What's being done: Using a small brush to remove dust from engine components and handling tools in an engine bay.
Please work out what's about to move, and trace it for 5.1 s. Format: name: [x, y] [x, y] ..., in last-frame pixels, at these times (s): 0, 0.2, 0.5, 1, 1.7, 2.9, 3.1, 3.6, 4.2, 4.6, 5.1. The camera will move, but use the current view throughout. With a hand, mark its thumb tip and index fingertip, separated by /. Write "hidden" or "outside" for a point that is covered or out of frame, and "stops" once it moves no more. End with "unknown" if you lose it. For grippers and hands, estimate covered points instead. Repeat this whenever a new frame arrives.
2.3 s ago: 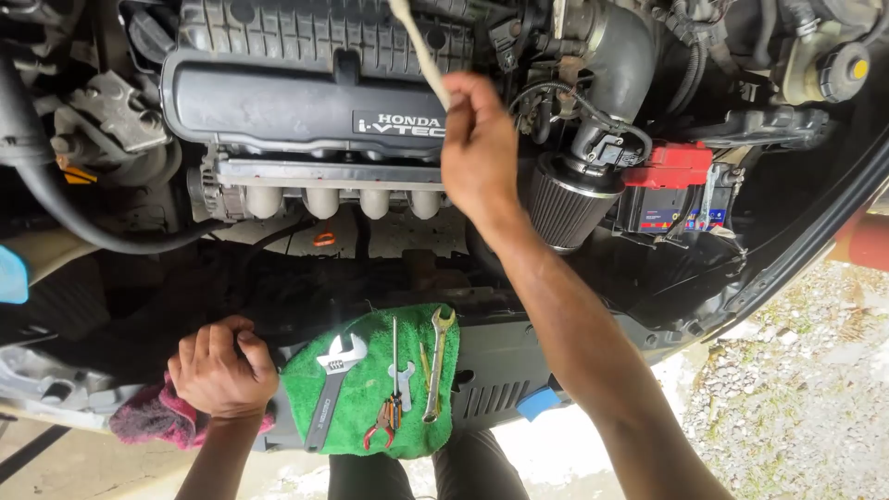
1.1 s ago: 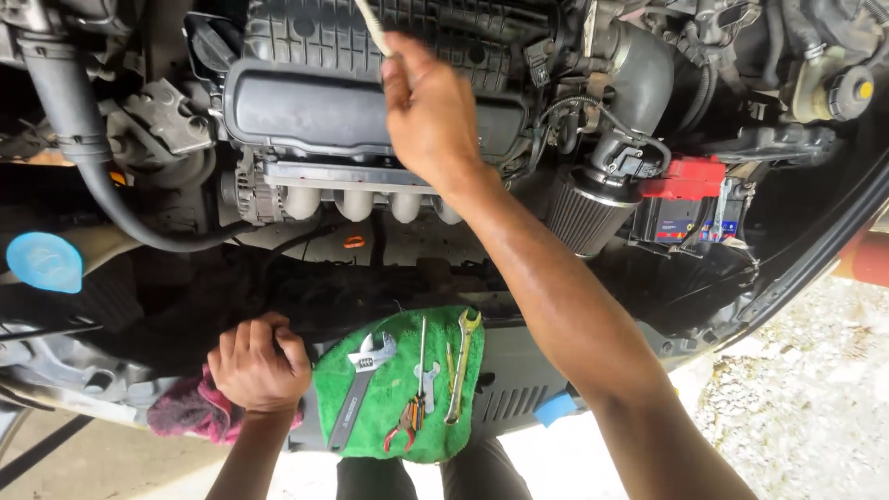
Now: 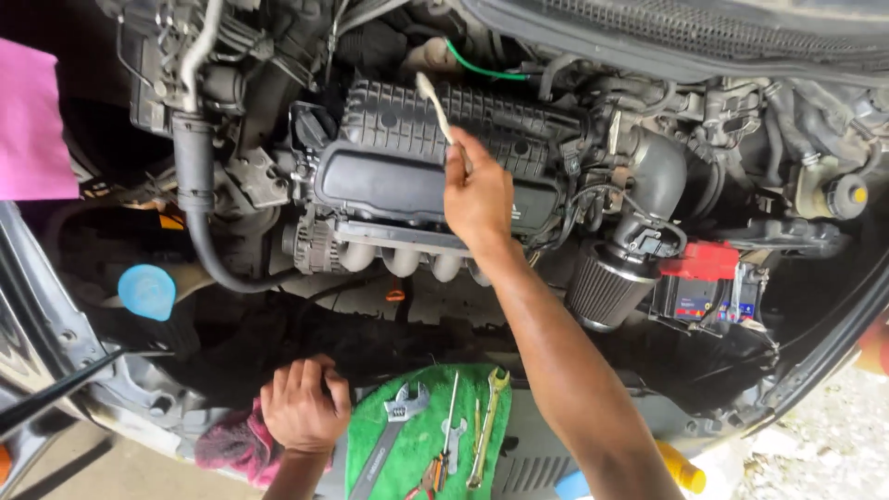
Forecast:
white toothbrush: [442, 119] [427, 123] [426, 126] [409, 130] [451, 131] [340, 141] [341, 138] [347, 154] [355, 135] [345, 122] [331, 105]
left hand: [326, 373]/[331, 367] [326, 372]/[331, 367] [326, 372]/[331, 367] [330, 378]/[330, 374] [330, 371]/[329, 372] [334, 377]/[329, 378] [331, 375]/[326, 378] [336, 377]/[331, 377] [338, 376]/[331, 377] [333, 376]/[328, 380] [336, 379]/[325, 385]
right hand: [455, 150]/[450, 132] [443, 162]/[441, 138] [439, 159]/[437, 136] [422, 195]/[421, 148] [453, 178]/[457, 147] [350, 181]/[361, 185] [379, 188]/[369, 176] [372, 211]/[374, 169] [383, 179]/[381, 146] [392, 107]/[403, 101] [350, 112]/[363, 96]

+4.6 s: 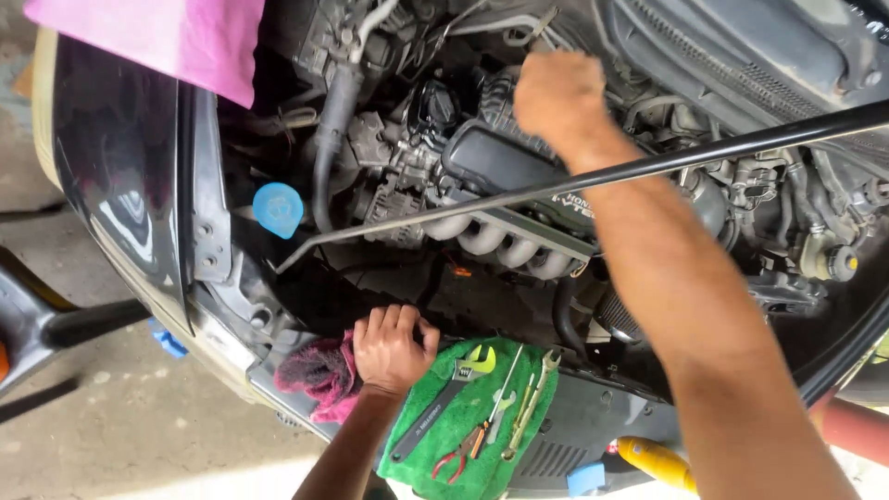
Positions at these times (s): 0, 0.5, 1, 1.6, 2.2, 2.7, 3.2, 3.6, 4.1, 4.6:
white toothbrush: [491, 101] [489, 83] [498, 102] [490, 95] [495, 108] [501, 112] [501, 118] [489, 129] [498, 77] [527, 145]
right hand: [536, 99]/[539, 97] [510, 92]/[514, 83] [521, 118]/[521, 119] [511, 129]/[516, 123] [525, 135]/[518, 141] [532, 137]/[532, 136] [521, 143]/[525, 161] [502, 170]/[501, 178] [518, 97]/[517, 91] [546, 177]/[537, 160]

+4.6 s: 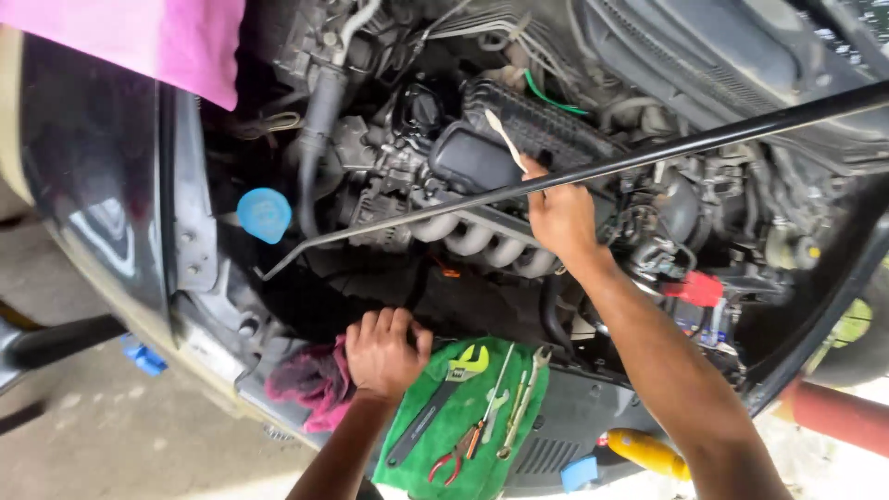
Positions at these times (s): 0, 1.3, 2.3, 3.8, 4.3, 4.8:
white toothbrush: [511, 147] [521, 166] [604, 220] [644, 162] [650, 164] [633, 178]
left hand: [413, 330]/[407, 328] [408, 330]/[406, 329] [404, 328]/[405, 330] [389, 332]/[390, 327] [383, 331]/[384, 328] [391, 330]/[395, 326]
right hand: [531, 178]/[522, 162] [543, 199]/[530, 183] [602, 251]/[601, 234] [652, 201]/[638, 183] [654, 190]/[645, 181] [638, 215]/[627, 217]

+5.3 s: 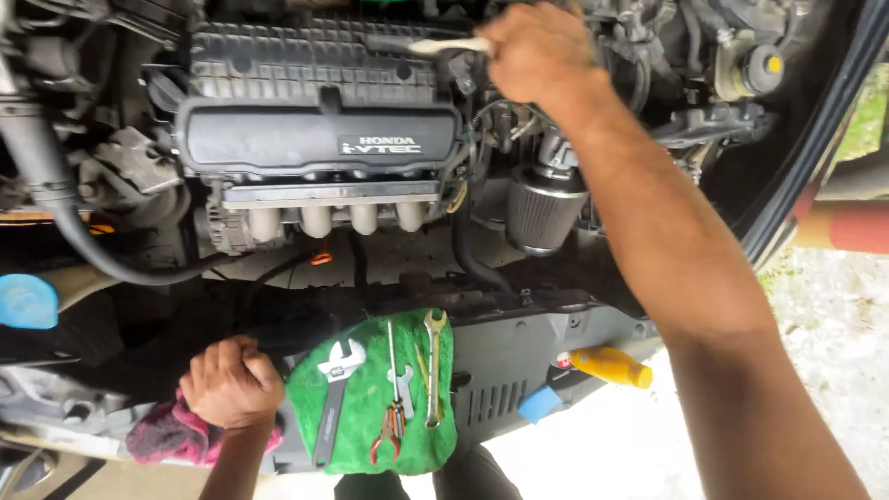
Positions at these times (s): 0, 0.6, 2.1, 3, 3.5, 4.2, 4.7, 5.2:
white toothbrush: [461, 44] [470, 43] [449, 97] [341, 130] [406, 117] [545, 79] [538, 50] [538, 37]
right hand: [503, 58]/[472, 59] [501, 43]/[491, 46] [454, 154]/[439, 130] [348, 196]/[337, 152] [426, 181]/[416, 147] [560, 111]/[551, 97] [546, 82]/[544, 72] [555, 84]/[544, 81]

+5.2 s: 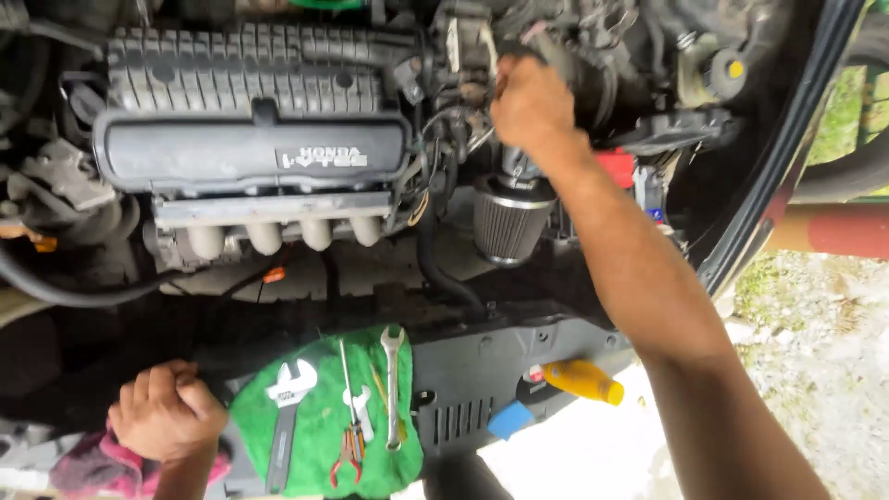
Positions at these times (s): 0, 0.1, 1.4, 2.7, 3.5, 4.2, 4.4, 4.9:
white toothbrush: [492, 56] [496, 63] [484, 74] [340, 382] [329, 382] stops
adjustable wrench with black handle: [285, 424] [285, 424] [285, 424] [285, 424] [285, 424] [303, 448] [334, 443] [377, 495]
green towel: [328, 412] [328, 412] [328, 412] [328, 412] [328, 412] [328, 412] [328, 412] [345, 459]
left hand: [180, 382]/[189, 369] [177, 388]/[190, 375] [176, 390]/[192, 378] [184, 381]/[181, 383] [189, 371]/[182, 375] [142, 388]/[148, 390] [144, 401]/[148, 404] [320, 466]/[347, 464]
right hand: [511, 103]/[500, 100] [515, 91]/[499, 88] [501, 110]/[486, 101] [321, 430]/[327, 417] [276, 451]/[293, 448] [289, 450]/[297, 441] [307, 447]/[324, 428] [364, 486]/[359, 445]

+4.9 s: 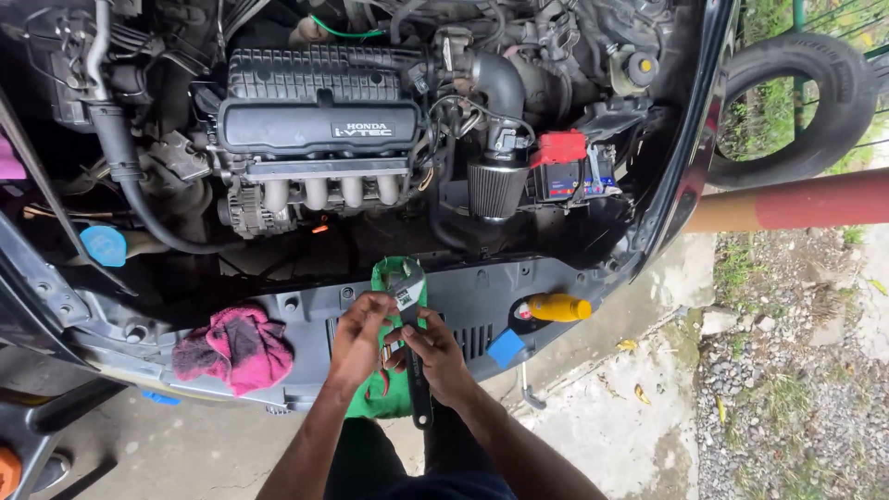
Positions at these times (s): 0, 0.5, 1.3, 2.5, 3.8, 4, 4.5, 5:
adjustable wrench with black handle: [413, 344] [436, 327] [442, 339] [460, 354] [462, 372] [463, 373] stops
left hand: [379, 300]/[394, 308] [411, 307]/[414, 308] [386, 325]/[377, 323] [468, 360]/[475, 351] [474, 382]/[474, 368] [466, 387]/[468, 372] [473, 388]/[474, 375] [480, 390]/[482, 377]
right hand: [405, 327]/[399, 310] [432, 313]/[431, 302] [432, 326]/[434, 316] [467, 323]/[458, 315] [457, 342]/[453, 342] [460, 345]/[454, 343] [458, 343]/[454, 337] [462, 345]/[461, 344]

